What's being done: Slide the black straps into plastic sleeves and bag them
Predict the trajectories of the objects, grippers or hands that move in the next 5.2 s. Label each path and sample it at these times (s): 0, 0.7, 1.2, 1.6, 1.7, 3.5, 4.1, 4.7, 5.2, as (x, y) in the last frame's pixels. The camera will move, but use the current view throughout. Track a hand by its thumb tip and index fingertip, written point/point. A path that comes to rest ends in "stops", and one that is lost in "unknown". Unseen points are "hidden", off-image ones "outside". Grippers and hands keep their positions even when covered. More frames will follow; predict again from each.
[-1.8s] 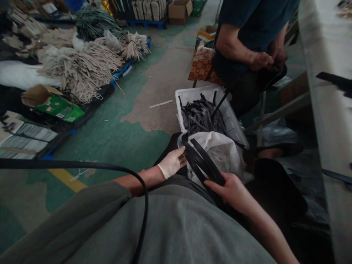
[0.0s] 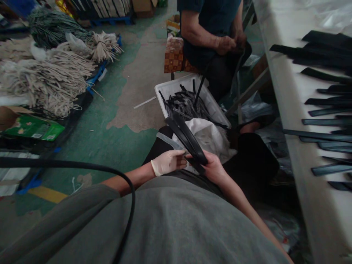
bunch of black straps: (193, 144) (243, 141) (246, 120) (273, 117) (304, 111) (278, 112) (279, 149) (234, 155) (230, 147)
black strap: (194, 164) (185, 170) (207, 146) (224, 149) (222, 154) (189, 83) hidden hidden hidden
clear plastic sleeve: (168, 140) (180, 165) (211, 166) (231, 164) (233, 173) (189, 94) hidden hidden hidden
clear plastic sleeve: hidden hidden hidden hidden hidden hidden hidden (190, 158) (99, 50)
left hand: (185, 150)/(187, 154) (167, 122)/(171, 121) (201, 154)/(203, 155) unknown
right hand: (192, 162)/(189, 158) (231, 152)/(224, 156) (232, 126)/(220, 125) (243, 130)/(235, 132) (255, 129)/(244, 131) (257, 120)/(263, 115) (266, 160)/(251, 155) (226, 157)/(221, 160) (220, 156)/(212, 155)

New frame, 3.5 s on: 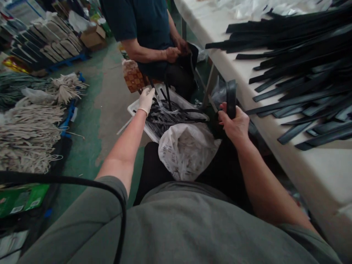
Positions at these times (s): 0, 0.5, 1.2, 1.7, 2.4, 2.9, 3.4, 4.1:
bunch of black straps: (231, 99) (242, 134) (213, 151) (204, 148) (188, 156) (169, 156) (174, 152) (172, 156)
clear plastic sleeve: hidden hidden (177, 170) (29, 117) (144, 158) (143, 156) (146, 157) (149, 157)
black strap: hidden hidden hidden (188, 144) (177, 163) hidden hidden hidden
left hand: (154, 90)/(153, 92) (186, 170)/(176, 171) (182, 168)/(181, 174) (52, 135)/(77, 128) (154, 156)/(155, 159) (166, 163)/(169, 161) (169, 162)/(173, 162) (171, 162)/(173, 162)
right hand: (218, 112)/(221, 105) (236, 149)/(226, 147) (207, 157)/(205, 160) (198, 161)/(193, 161) (187, 171)/(191, 177) (168, 166)/(171, 164) (174, 163)/(179, 164) (172, 166)/(176, 163)

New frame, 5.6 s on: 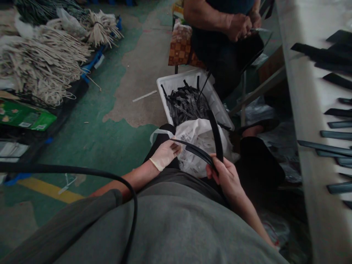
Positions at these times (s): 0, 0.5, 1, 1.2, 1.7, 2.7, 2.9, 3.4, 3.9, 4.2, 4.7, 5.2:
bunch of black straps: (216, 147) (212, 152) (207, 155) (205, 155) (205, 163) (199, 156) (196, 154) (196, 155) (190, 156) (188, 155) (186, 157) (182, 152)
clear plastic sleeve: (162, 133) (164, 135) (163, 134) (163, 132) (164, 131) (167, 129) (164, 131) (170, 129) (163, 132) (162, 135) (158, 136) (159, 132)
black strap: (198, 154) (196, 157) (195, 153) (194, 154) (185, 147) (190, 153) (187, 155) (186, 149) (183, 156) hidden hidden hidden
left hand: (174, 139)/(175, 141) (175, 140)/(176, 141) (173, 134)/(174, 139) (174, 134)/(173, 139) (173, 136)/(174, 138) (174, 134)/(177, 136) (171, 133)/(175, 135) (185, 141)/(188, 144) (171, 136)/(175, 139) (172, 139)/(176, 142) (172, 146)/(179, 145) (173, 143)/(178, 141)
right hand: (213, 156)/(207, 157) (213, 160)/(214, 158) (209, 167)/(210, 165) (209, 168)/(209, 167) (208, 170)/(209, 170) (201, 160)/(203, 162) (197, 161)/(200, 163) (197, 151)/(190, 157) (191, 165)/(191, 163) (189, 161)/(192, 168) (185, 159)/(187, 165) (181, 158)/(183, 164)

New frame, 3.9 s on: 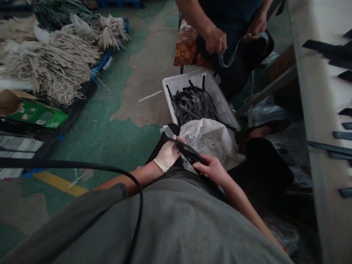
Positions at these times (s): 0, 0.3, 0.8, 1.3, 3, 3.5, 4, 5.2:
bunch of black straps: (194, 155) (192, 155) (190, 156) (186, 151) (184, 155) (188, 158) (198, 171) (256, 169)
clear plastic sleeve: (167, 131) (166, 134) (162, 135) (163, 131) (159, 130) (164, 133) (166, 133) (183, 168)
black strap: (187, 155) hidden hidden hidden hidden hidden (185, 156) (188, 173)
left hand: (175, 135)/(179, 138) (177, 138)/(180, 141) (176, 145)/(183, 144) (177, 142)/(182, 140) (174, 140)/(175, 143) (180, 143)/(181, 145) (172, 135)/(175, 137) (161, 116)/(166, 113)
right hand: (195, 163)/(194, 163) (192, 160)/(196, 167) (189, 158)/(190, 164) (185, 156)/(187, 163) (184, 158)/(188, 164) (188, 160)/(192, 166) (203, 178)/(208, 188) (239, 181)/(229, 179)

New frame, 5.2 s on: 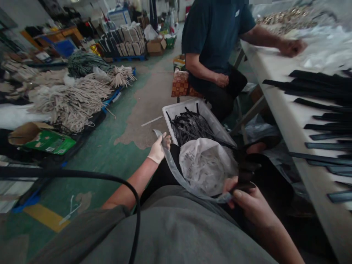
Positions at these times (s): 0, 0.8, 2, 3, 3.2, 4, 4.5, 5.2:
bunch of black straps: (245, 176) (252, 148) (272, 129) (257, 167) (224, 165) (212, 149) (201, 167) (194, 164)
clear plastic sleeve: (184, 183) (216, 189) (195, 104) hidden hidden hidden hidden hidden
black strap: (190, 188) (214, 169) (194, 84) hidden hidden hidden hidden hidden
clear plastic sleeve: hidden hidden hidden (200, 160) (204, 159) (201, 188) (133, 110) (166, 155)
left hand: (162, 137)/(166, 135) (205, 177)/(208, 180) (201, 93)/(198, 97) (202, 161)/(200, 163) (207, 165)/(205, 159) (209, 187)/(207, 188) (123, 109)/(126, 109) (177, 158)/(177, 163)
right hand: (233, 188)/(226, 189) (244, 147)/(233, 146) (269, 139)/(273, 132) (244, 175)/(236, 177) (222, 173)/(211, 179) (206, 153)/(206, 155) (210, 166)/(203, 168) (197, 172)/(201, 181)

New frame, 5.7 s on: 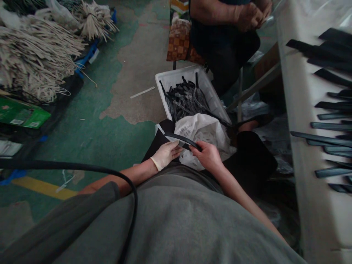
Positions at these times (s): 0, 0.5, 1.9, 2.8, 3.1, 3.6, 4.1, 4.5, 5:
bunch of black straps: (187, 141) (181, 135) (181, 134) (199, 145) (201, 136) (189, 148) (299, 169) (249, 114) (224, 117)
clear plastic sleeve: (167, 134) (166, 136) (144, 112) (162, 130) (166, 129) (170, 131) (196, 165) (192, 171) (201, 159)
black strap: (186, 147) (184, 142) (173, 130) (190, 144) (195, 145) (190, 139) (204, 170) (180, 171) (205, 156)
left hand: (180, 141)/(178, 144) (175, 136)/(176, 139) (158, 120)/(162, 120) (177, 133)/(179, 135) (181, 134)/(183, 135) (188, 141)/(192, 142) (152, 120)/(158, 120) (194, 136)/(199, 137) (224, 142)/(221, 147)
right hand: (189, 146)/(192, 152) (189, 142)/(186, 135) (187, 140)/(188, 144) (202, 150)/(199, 142) (200, 145)/(194, 140) (201, 149)/(194, 145) (257, 173)/(245, 174) (236, 130)/(225, 131) (225, 133)/(213, 128)

